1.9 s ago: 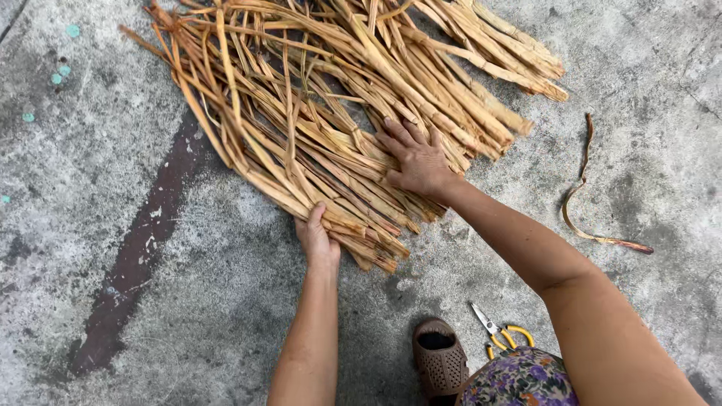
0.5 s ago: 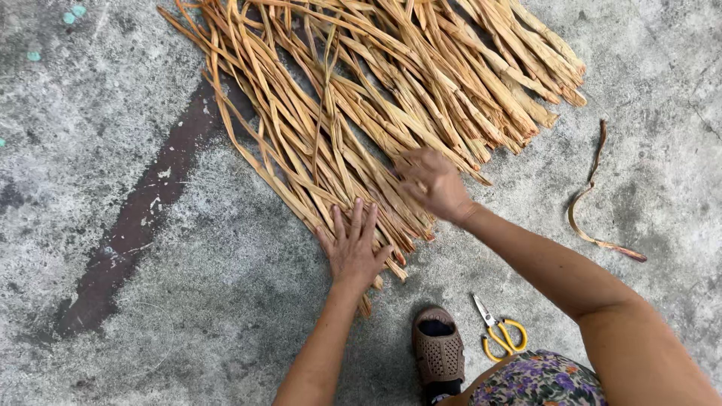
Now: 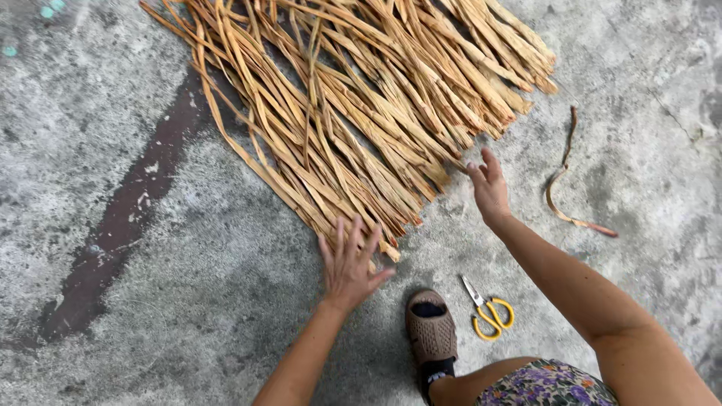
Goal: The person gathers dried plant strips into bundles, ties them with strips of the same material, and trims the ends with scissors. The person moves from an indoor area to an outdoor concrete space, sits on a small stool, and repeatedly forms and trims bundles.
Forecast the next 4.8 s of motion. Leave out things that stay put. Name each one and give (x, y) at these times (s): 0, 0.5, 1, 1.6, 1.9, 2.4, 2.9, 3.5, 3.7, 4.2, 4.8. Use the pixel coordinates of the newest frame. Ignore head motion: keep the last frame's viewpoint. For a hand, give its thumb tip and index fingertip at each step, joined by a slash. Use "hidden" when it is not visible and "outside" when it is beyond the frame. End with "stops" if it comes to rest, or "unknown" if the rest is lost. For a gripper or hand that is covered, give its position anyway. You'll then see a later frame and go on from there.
loose bunch of dried plant strips: (355, 96) (357, 104) (375, 64) stops
left hand: (394, 274)/(379, 229) (377, 277)/(379, 246) outside/(200, 382) outside outside outside (238, 394)/(189, 383) outside outside outside outside
right hand: (466, 163)/(478, 147) (461, 182)/(467, 172) (427, 238)/(421, 230) (463, 203)/(448, 183) (469, 206)/(453, 163) (476, 275)/(448, 249) outside/(464, 380) outside outside outside outside

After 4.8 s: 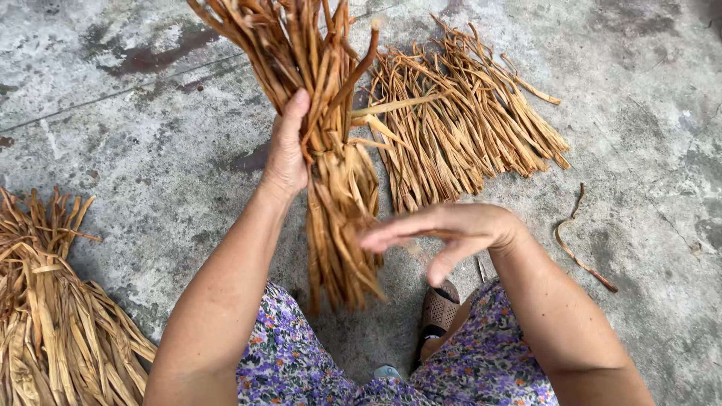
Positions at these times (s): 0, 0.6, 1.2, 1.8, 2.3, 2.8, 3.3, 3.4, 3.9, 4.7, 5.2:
slim bundle of dried plant strips: (329, 152) (340, 174) (361, 174) (345, 173) (341, 171) (335, 172) (299, 152) (309, 155) (328, 164) stops
dried binding strip: (329, 152) (345, 171) (352, 171) (359, 171) (350, 183) (346, 179) (338, 194) (343, 203) (352, 172) (357, 168) (350, 181)
left hand: (304, 98)/(327, 95) (315, 105)/(340, 100) (377, 186)/(383, 146) (347, 151)/(350, 119) (360, 160)/(358, 128) (341, 134)/(337, 116) (300, 111)/(293, 95) (313, 119)/(304, 100) (341, 130)/(330, 110) (334, 132)/(325, 115) (341, 145)/(335, 126)
right hand: (440, 260)/(380, 224) (368, 208)/(379, 178) (375, 158)/(379, 170) (402, 143)/(406, 147) (423, 138)/(402, 135) (354, 199)/(366, 190) (361, 228)/(364, 227) (360, 235)/(365, 223) (369, 169)/(375, 172) (389, 189)/(373, 199) (367, 177)/(363, 164)

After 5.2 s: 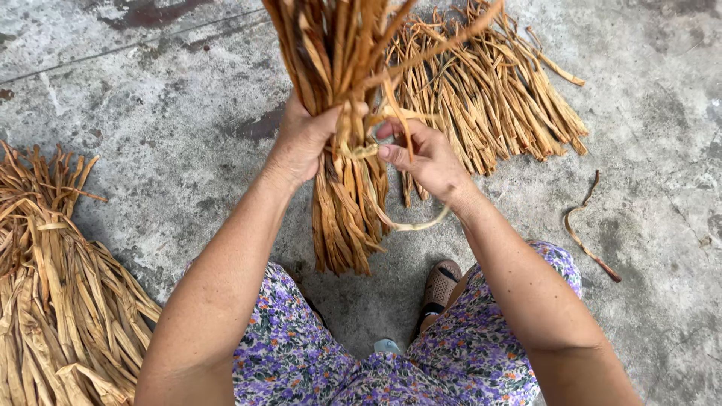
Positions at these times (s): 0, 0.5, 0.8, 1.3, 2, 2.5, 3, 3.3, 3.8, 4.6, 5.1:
slim bundle of dried plant strips: (338, 135) (363, 131) (337, 131) (332, 136) (214, 158) (327, 123) (355, 157) (354, 156) (348, 153) stops
dried binding strip: (363, 152) (385, 205) (372, 177) (370, 167) (514, 189) (498, 149) (508, 137) (497, 126) hidden hidden hidden
long single dried strip: hidden hidden hidden hidden hidden hidden (430, 214) (430, 214) (430, 214) (430, 214) (431, 197)
left hand: (358, 112)/(352, 91) (391, 148)/(386, 122) (366, 114)/(361, 99) (358, 139)/(356, 120) (230, 138)/(220, 111) (320, 61)/(324, 45) (329, 178)/(288, 179) (354, 184)/(308, 177) (340, 213)/(321, 184) (376, 222)/(378, 208) (424, 277)/(421, 273)
right hand: (382, 149)/(378, 135) (401, 118)/(404, 117) (381, 145)/(373, 145) (367, 171)/(372, 167) (503, 177)/(504, 184) (506, 153)/(507, 160) (503, 96)/(497, 101) (496, 86)/(490, 89) (390, 216)/(383, 190) (416, 174)/(418, 171) (441, 172)/(438, 177)

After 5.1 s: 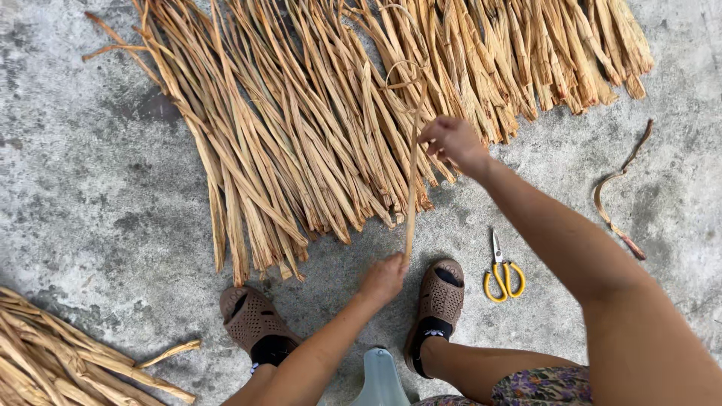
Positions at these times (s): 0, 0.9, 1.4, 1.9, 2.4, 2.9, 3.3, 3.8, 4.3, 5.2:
thick bundle of dried plant strips: (62, 352) (62, 352) (62, 352) (18, 356) (63, 328) (158, 326) (177, 315) outside (103, 333) (100, 286)
long single dried strip: (413, 186) (445, 118) hidden hidden hidden hidden hidden hidden hidden hidden
thin dried binding strip: hidden hidden hidden hidden hidden hidden hidden outside (137, 297) (150, 261)
left hand: (408, 265)/(404, 258) (444, 209)/(445, 188) (291, 201)/(309, 174) (28, 346)/outside (182, 318)/(150, 300) (182, 257)/(172, 253) (209, 249)/(167, 235) outside outside outside/(118, 153)
right hand: (429, 132)/(425, 137) (399, 15)/outside (412, 125)/(414, 91) (446, 140)/(437, 123) (478, 245)/(447, 223) (502, 245)/(473, 212) (438, 286)/(412, 248) (253, 331)/(215, 300) (178, 237)/(205, 189) (234, 311)/(242, 279)

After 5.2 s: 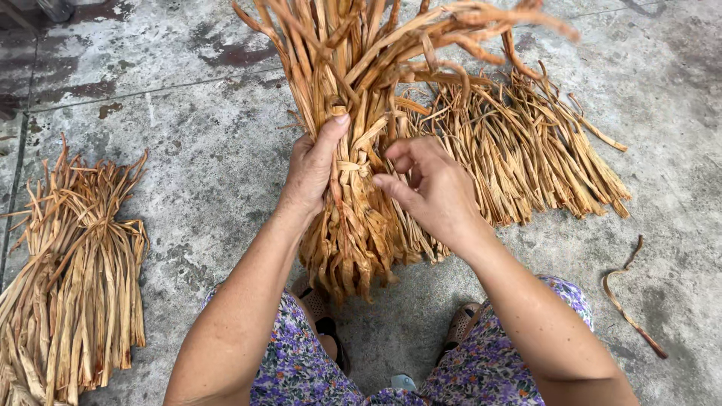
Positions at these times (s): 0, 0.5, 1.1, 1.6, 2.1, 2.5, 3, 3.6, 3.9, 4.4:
thick bundle of dried plant strips: (350, 152) (362, 165) (380, 178) (358, 177) (353, 185) (352, 191) (351, 194) (354, 188) stops
thin dried binding strip: (350, 167) (367, 182) (382, 196) (361, 191) (359, 199) (361, 204) (366, 207) (371, 198) (369, 200) (375, 194)
left hand: (342, 125)/(350, 130) (358, 137)/(375, 142) (371, 174)/(397, 166) (378, 157)/(385, 151) (375, 164)/(381, 146) (377, 164)/(383, 146) (380, 175)/(378, 154) (382, 172)/(379, 156) (384, 174)/(380, 156) (379, 180)/(374, 158)
right hand: (384, 186)/(392, 173) (400, 173)/(381, 144) (379, 160)/(393, 161) (413, 158)/(405, 158) (384, 211)/(381, 183) (382, 218)/(380, 193) (375, 225)/(382, 211) (394, 201)/(388, 185) (385, 200)/(395, 191) (403, 186)/(406, 187)

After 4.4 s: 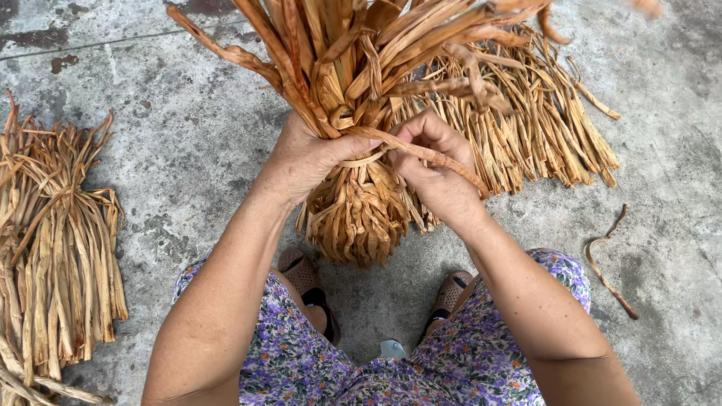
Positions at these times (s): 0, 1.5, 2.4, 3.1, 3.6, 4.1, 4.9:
thick bundle of dried plant strips: (350, 147) (319, 129) (309, 132) (175, 143) (245, 172) (257, 183) (257, 185)
thin dried binding strip: (368, 159) (357, 136) hidden (399, 281) (408, 291) (331, 290) (331, 290)
left hand: (372, 143)/(367, 118) (338, 106)/(331, 88) (328, 92)/(316, 79) (128, 63)/(147, 62) (177, 112)/(147, 91) (246, 227)/(221, 199) (258, 246)/(249, 213)
right hand: (398, 151)/(402, 152) (398, 147)/(395, 151) (334, 280)/(346, 271) (437, 305)/(440, 306) (449, 294)/(448, 294) (336, 252)/(330, 230) (278, 232)/(281, 200)

